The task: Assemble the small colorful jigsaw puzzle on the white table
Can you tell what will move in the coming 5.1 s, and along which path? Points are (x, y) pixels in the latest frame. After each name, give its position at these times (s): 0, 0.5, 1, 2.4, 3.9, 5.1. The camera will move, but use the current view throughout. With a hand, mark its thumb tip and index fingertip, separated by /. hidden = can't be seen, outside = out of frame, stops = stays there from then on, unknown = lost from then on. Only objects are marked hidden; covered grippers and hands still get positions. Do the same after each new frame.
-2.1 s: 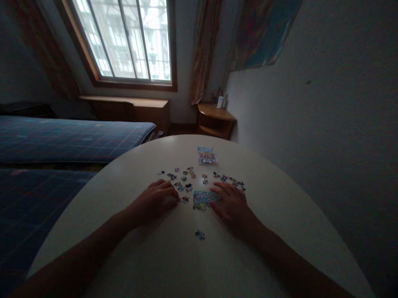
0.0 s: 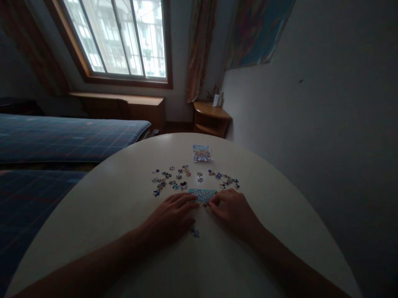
red multicolored puzzle piece: (200, 180) (200, 180) (200, 180) (201, 179) (207, 209) (203, 210)
right hand: (210, 203)/(210, 208) (208, 203)/(210, 208) (206, 205)/(203, 203) (202, 174)/(205, 175) (206, 217)/(203, 209) (205, 213)/(203, 210)

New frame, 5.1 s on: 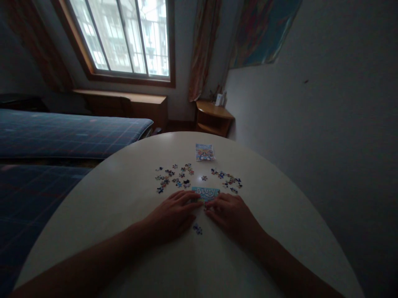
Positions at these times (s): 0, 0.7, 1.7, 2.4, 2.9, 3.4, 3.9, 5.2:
dark blue patterned puzzle piece: (160, 190) (159, 190) (193, 208) (235, 200) (237, 202) (237, 202) (237, 202) hidden
orange multicolored puzzle piece: (164, 184) (164, 184) (164, 184) (164, 184) (163, 185) (178, 189) (196, 207) (221, 211)
left hand: (191, 216)/(206, 206) (158, 190)/(158, 190) (190, 204)/(189, 208) (162, 181)/(160, 179) (162, 186)/(162, 182) (177, 188)/(178, 189) (191, 208)/(194, 205) (191, 229)/(204, 214)
right hand: (207, 211)/(205, 208) (210, 211)/(206, 207) (202, 214)/(200, 204) (240, 198)/(234, 198) (240, 196)/(234, 194) (227, 197)/(221, 195) (200, 217)/(195, 204) (223, 211)/(220, 213)

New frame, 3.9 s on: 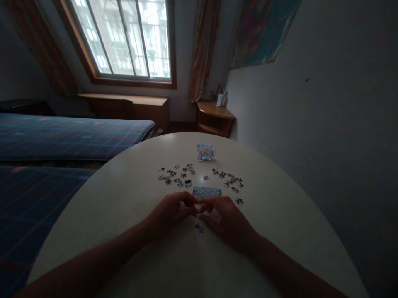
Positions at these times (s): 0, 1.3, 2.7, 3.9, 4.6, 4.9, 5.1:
orange multicolored puzzle piece: (197, 206) (222, 210) (225, 212) stops
light blue multicolored puzzle piece: (161, 178) (161, 178) (159, 177) (203, 204) (222, 190) (220, 195) (219, 194)
left hand: (192, 208)/(196, 204) (193, 228)/(205, 213) (158, 178)/(160, 174) (204, 209)/(206, 213) (199, 221)/(207, 204) (198, 226)/(208, 207) (198, 227)/(208, 210)
right hand: (202, 216)/(197, 203) (225, 210)/(222, 212) (229, 196)/(226, 192) (206, 205)/(202, 204) (223, 193)/(217, 188) (224, 197)/(218, 193) (222, 198)/(215, 194)

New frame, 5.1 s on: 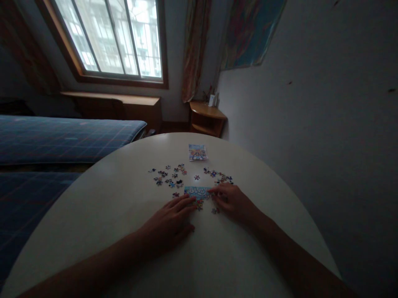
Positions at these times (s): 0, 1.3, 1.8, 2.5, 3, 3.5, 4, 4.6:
blue and green puzzle piece: (159, 183) (159, 183) (159, 183) (159, 183) (157, 189) (155, 191) stops
yellow multicolored puzzle piece: (157, 179) (157, 179) (157, 179) (157, 179) (157, 179) (159, 186) (158, 186) (194, 201)
left hand: (190, 226)/(200, 209) (190, 226)/(201, 208) (190, 218)/(197, 202) (151, 182)/(152, 183) (155, 179)/(156, 181) (159, 185)/(158, 184) (159, 186)/(157, 186) (188, 199)/(186, 200)
right hand: (214, 196)/(207, 193) (212, 196)/(209, 193) (211, 194)/(208, 188) (212, 194)/(207, 188) (212, 193)/(207, 188) (212, 194)/(207, 188) (212, 194)/(207, 188) (204, 199)/(201, 196)

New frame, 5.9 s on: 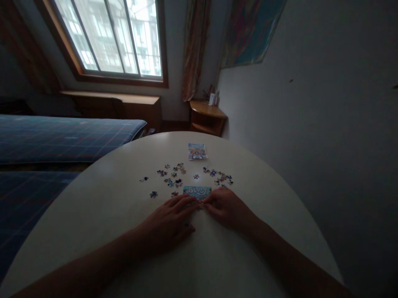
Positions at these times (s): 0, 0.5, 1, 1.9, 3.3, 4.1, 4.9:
dark green multicolored puzzle piece: (167, 180) (167, 180) (168, 180) (169, 181) (175, 183) (186, 205) (185, 206)
left hand: (192, 227)/(204, 206) (192, 227)/(204, 206) (178, 196)/(182, 187) (169, 183)/(172, 180) (173, 185)/(174, 184) (183, 205)/(180, 206) (182, 206)/(183, 205)
right hand: (206, 205)/(204, 206) (206, 205)/(205, 208) (203, 203)/(203, 205) (207, 199)/(207, 202) (210, 195)/(209, 198) (194, 219)/(187, 206) (194, 220)/(187, 208)

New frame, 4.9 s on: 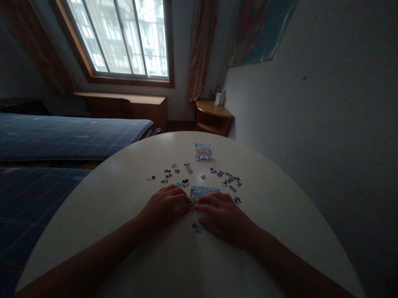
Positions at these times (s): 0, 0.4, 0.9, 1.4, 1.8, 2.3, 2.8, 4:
left hand: (188, 206)/(190, 205) (188, 206)/(189, 206) (188, 206)/(191, 204) (190, 208)/(193, 207) (188, 209)/(189, 209) (188, 209)/(191, 209) (180, 175)/(182, 171) (175, 180)/(178, 174)
right hand: (201, 221)/(193, 209) (195, 211)/(194, 206) (195, 206)/(194, 205) (197, 205)/(196, 207) (196, 207)/(195, 209) (197, 210)/(196, 209) (199, 212)/(195, 208) (206, 213)/(199, 207)

